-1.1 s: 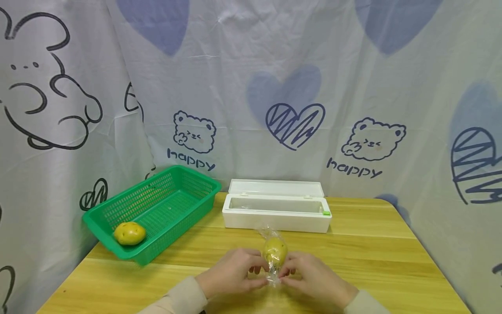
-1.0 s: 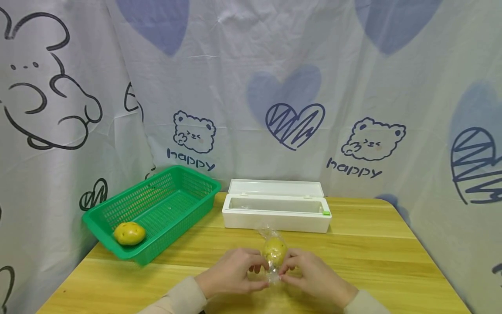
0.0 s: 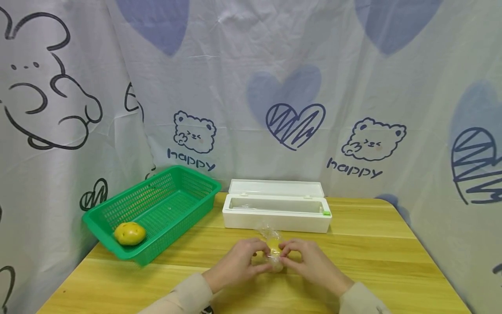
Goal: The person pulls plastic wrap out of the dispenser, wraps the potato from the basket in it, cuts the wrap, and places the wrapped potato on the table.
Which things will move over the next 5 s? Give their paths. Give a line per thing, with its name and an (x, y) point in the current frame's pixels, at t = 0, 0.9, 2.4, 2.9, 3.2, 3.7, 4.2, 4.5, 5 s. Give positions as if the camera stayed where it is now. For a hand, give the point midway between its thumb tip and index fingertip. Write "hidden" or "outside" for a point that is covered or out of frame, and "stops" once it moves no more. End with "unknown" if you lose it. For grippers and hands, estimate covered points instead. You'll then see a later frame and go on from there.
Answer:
left hand: (270, 257) (269, 244) (270, 248) (269, 248) (269, 248) (269, 248) (268, 247) stops
right hand: (277, 255) (276, 243) (277, 250) (276, 248) (275, 248) (276, 248) (277, 248) (277, 245) (280, 245)

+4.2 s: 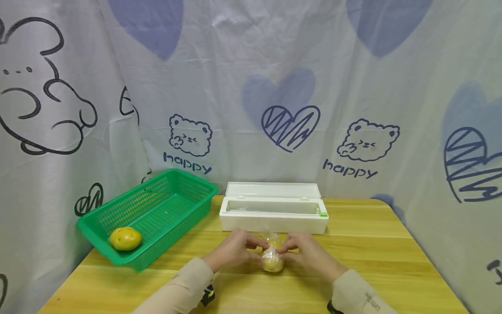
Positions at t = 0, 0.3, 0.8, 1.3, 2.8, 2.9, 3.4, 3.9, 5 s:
left hand: (265, 249) (264, 247) (263, 246) (265, 250) (276, 273) (276, 272) (275, 269) (277, 275) (276, 268)
right hand: (274, 250) (274, 246) (278, 246) (278, 250) (279, 253) (279, 254) (279, 256) (295, 274) (284, 260)

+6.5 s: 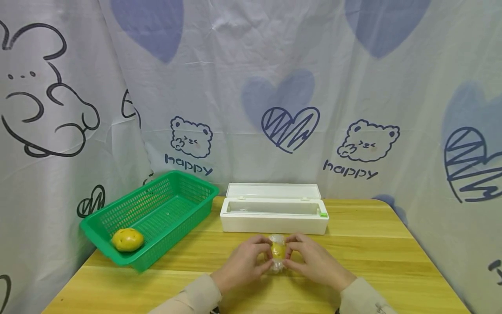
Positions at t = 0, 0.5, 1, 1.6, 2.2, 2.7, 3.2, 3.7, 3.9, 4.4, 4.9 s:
yellow potato in plastic wrap: (277, 252) (275, 253) (275, 253) (276, 253) (276, 253) (276, 255) (276, 256) (276, 257) (276, 256) (275, 259) (274, 263)
left hand: (269, 257) (266, 249) (268, 244) (269, 248) (270, 250) (269, 246) (271, 244) (270, 243) (271, 244) (269, 246) (269, 249)
right hand: (282, 257) (279, 251) (279, 248) (278, 248) (278, 253) (280, 252) (274, 247) stops

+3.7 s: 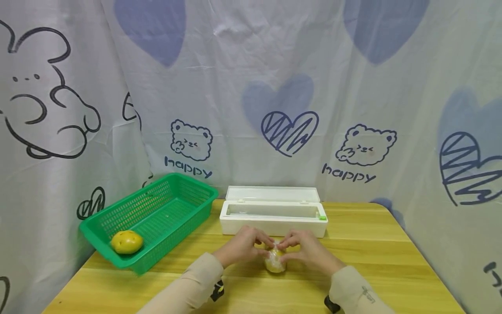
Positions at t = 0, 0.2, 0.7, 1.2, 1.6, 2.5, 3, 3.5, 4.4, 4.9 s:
yellow potato in plastic wrap: (275, 259) (275, 259) (274, 261) (273, 266) (273, 267) (272, 270) (272, 266) (275, 258) (276, 264) (275, 264)
left hand: (270, 246) (270, 246) (269, 249) (268, 251) (268, 252) (263, 259) (262, 259) (263, 241) (270, 247) (269, 253)

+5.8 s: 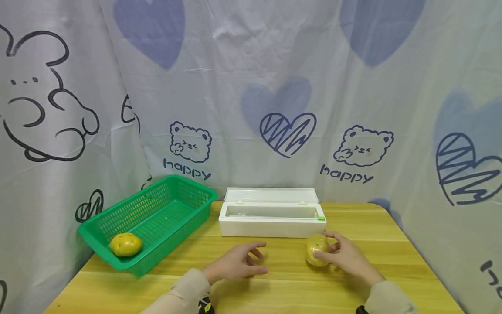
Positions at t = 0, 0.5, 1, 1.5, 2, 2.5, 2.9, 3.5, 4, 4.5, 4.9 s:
yellow potato in plastic wrap: (317, 249) (341, 239) stops
left hand: (265, 251) (259, 250) (258, 250) (252, 238) (245, 208) (249, 207) (250, 211) (249, 212) (244, 208) stops
right hand: (313, 240) (337, 228) (339, 228) (339, 223) (321, 212) (303, 209) (297, 210) (294, 211) (294, 212) (290, 210) (297, 210)

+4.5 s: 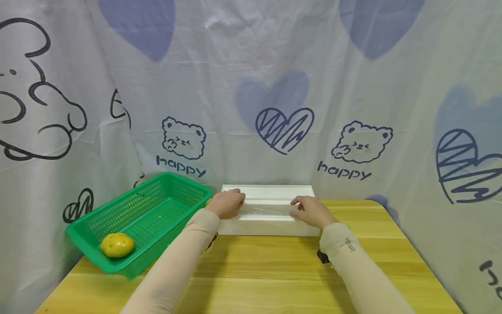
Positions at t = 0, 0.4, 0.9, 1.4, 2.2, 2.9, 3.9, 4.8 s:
left hand: (239, 203) (238, 204) (239, 205) (238, 205) (236, 206) (235, 208) (227, 208) (226, 207)
right hand: (287, 208) (293, 208) (298, 205) (292, 211) (289, 208) (298, 209) stops

